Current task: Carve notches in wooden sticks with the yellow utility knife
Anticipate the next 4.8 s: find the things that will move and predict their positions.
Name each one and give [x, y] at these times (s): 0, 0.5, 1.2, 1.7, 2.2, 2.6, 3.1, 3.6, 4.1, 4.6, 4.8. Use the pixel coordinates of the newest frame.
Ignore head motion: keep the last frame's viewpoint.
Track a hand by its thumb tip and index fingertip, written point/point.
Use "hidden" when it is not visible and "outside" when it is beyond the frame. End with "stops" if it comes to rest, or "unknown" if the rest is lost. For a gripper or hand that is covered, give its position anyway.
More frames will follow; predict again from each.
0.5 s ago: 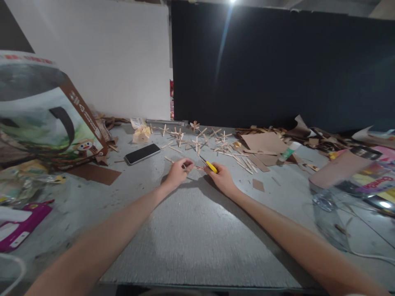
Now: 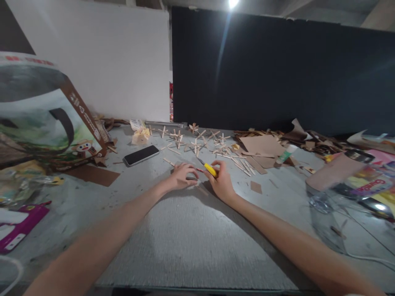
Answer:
yellow utility knife: [209, 169] [212, 176] [215, 186] [214, 187] [209, 184] [205, 183] [204, 182] [195, 168] [192, 172] stops
short wooden stick: [195, 181] [198, 187] [200, 188] [200, 189] [201, 189] [202, 190] [190, 186] [181, 157] [181, 161] stops
left hand: [197, 183]/[197, 180] [198, 184]/[198, 172] [197, 185]/[200, 171] [198, 185]/[199, 172] [197, 185]/[198, 172] [197, 183]/[198, 171] [176, 161]/[178, 155] [184, 164]/[183, 156] [187, 166]/[186, 158] [189, 166]/[186, 160] [190, 167]/[186, 162]

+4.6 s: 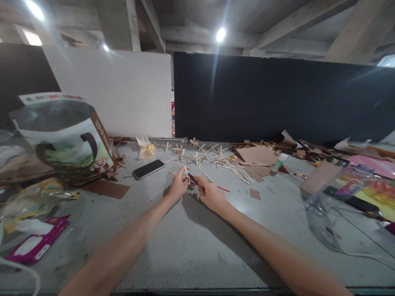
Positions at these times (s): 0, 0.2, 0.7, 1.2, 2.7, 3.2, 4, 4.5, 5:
left hand: [194, 176]/[191, 171] [195, 177]/[191, 173] [195, 177]/[192, 173] [195, 179]/[194, 173] [192, 177]/[192, 164] [193, 177]/[192, 163] [194, 179]/[193, 165] [192, 180]/[194, 166] [193, 174]/[187, 163]
right hand: [201, 188]/[192, 181] [203, 189]/[193, 183] [202, 190]/[193, 184] [202, 190]/[193, 184] [197, 187]/[193, 179] [200, 189]/[197, 177] [199, 189]/[193, 177] [199, 188]/[193, 178] [199, 185]/[194, 173]

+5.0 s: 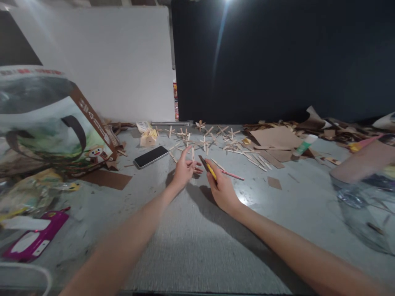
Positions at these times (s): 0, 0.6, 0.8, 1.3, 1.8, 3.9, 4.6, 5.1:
left hand: [198, 161]/[191, 149] [202, 161]/[193, 160] [202, 162]/[194, 160] [201, 163]/[196, 163] [204, 164]/[198, 159] [198, 155]/[196, 165] stops

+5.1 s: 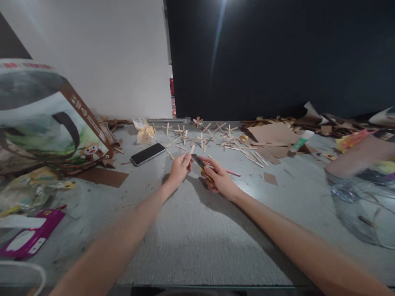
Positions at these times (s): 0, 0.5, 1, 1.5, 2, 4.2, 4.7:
left hand: [193, 151]/[191, 162] [192, 151]/[191, 162] [192, 152]/[191, 162] [192, 151]/[191, 162] [192, 151]/[191, 162] [188, 158]/[190, 158] [189, 159]/[190, 159]

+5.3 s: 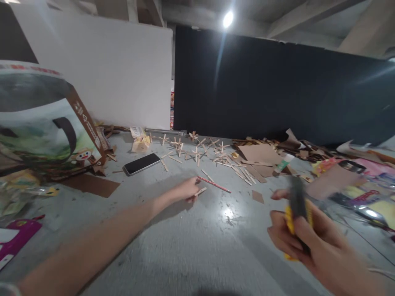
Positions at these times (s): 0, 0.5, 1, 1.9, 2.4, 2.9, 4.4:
yellow utility knife: [298, 217] [233, 191] [221, 194] [226, 196] [224, 198] [233, 200] [213, 194]
short wooden stick: [201, 192] [205, 201] [202, 200] [200, 199] [202, 198] [189, 189] [200, 199]
left hand: [202, 190]/[204, 184] [206, 205]/[209, 194] [203, 213]/[207, 193] [203, 215]/[202, 193] [202, 213]/[207, 193] [199, 203]/[203, 204] [204, 209]/[201, 196]
right hand: [287, 214]/[271, 204] [232, 192]/[235, 198] [218, 197]/[224, 203] [223, 199]/[228, 205] [221, 200]/[228, 206] [230, 203]/[237, 209] [211, 197]/[218, 195]

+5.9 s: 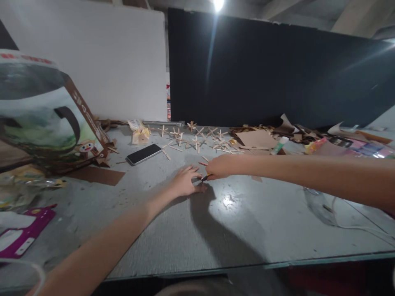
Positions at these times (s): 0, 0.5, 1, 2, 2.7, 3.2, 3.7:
yellow utility knife: [207, 177] [207, 175] [206, 175] [217, 179] [233, 173] [217, 175] [214, 177]
short wooden stick: [201, 183] [202, 179] [202, 180] [202, 185] [200, 175] [195, 165] [198, 164]
left hand: [207, 191]/[203, 179] [207, 190]/[203, 177] [207, 190]/[203, 175] [207, 193]/[203, 178] [203, 180]/[206, 163] [200, 172]/[195, 156] [203, 172]/[199, 155]
right hand: [208, 179]/[215, 178] [207, 181]/[209, 177] [204, 182]/[213, 179] [215, 183]/[220, 185] [227, 177]/[223, 169] [217, 179]/[207, 167] [218, 181]/[206, 169]

